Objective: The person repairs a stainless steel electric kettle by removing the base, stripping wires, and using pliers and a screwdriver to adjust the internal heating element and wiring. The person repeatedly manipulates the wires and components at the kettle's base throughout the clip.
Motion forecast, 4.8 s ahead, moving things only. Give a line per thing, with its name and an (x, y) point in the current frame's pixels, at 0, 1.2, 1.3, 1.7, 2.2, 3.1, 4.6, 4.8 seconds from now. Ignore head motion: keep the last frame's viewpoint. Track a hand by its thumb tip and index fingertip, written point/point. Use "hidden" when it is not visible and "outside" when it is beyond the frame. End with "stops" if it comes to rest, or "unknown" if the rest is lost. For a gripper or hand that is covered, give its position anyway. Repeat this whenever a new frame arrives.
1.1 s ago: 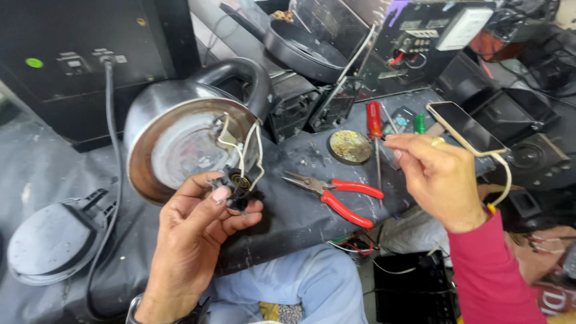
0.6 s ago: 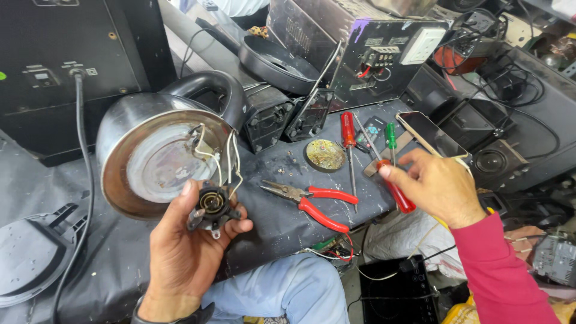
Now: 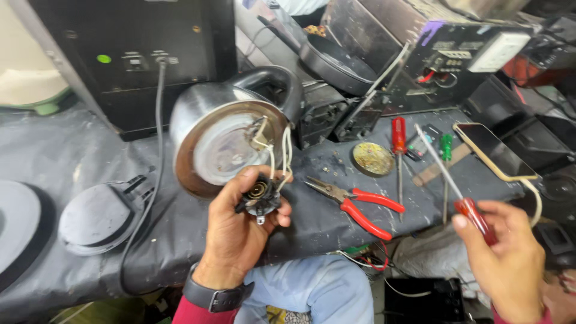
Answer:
screwdriver with orange-red handle: (464, 205) (432, 167) stops
long screwdriver with dark red handle: (399, 154) (450, 176) (459, 173) (417, 247) (405, 222) (407, 203) (392, 206) (400, 202)
left hand: (249, 172)/(273, 174) (199, 164)/(268, 180) (211, 164)/(271, 180) (205, 161)/(268, 170) (213, 156)/(273, 171) (210, 156)/(279, 175) (245, 177)/(279, 184) (246, 177)/(277, 183)
right hand: (460, 222)/(482, 207) (434, 190)/(420, 168) (428, 198)/(417, 174) (430, 234)/(422, 209) (429, 232)/(422, 204) (446, 219)/(438, 188) (410, 220)/(410, 198) (424, 221)/(424, 195)

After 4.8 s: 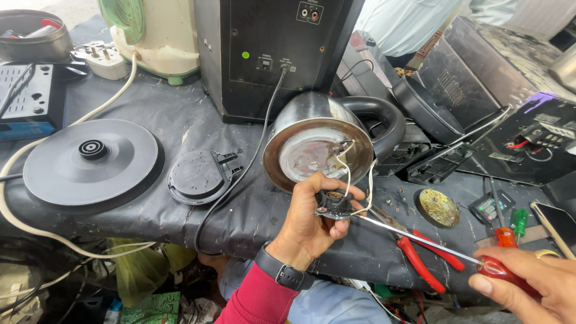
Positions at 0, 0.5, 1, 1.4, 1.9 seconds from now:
long screwdriver with dark red handle: (459, 256) (477, 276) (471, 249) (457, 255) (455, 267)
right hand: (482, 283)/(486, 258) (512, 293)/(516, 273) (511, 276)/(496, 232) (489, 269)/(476, 247) (484, 287)/(478, 251)

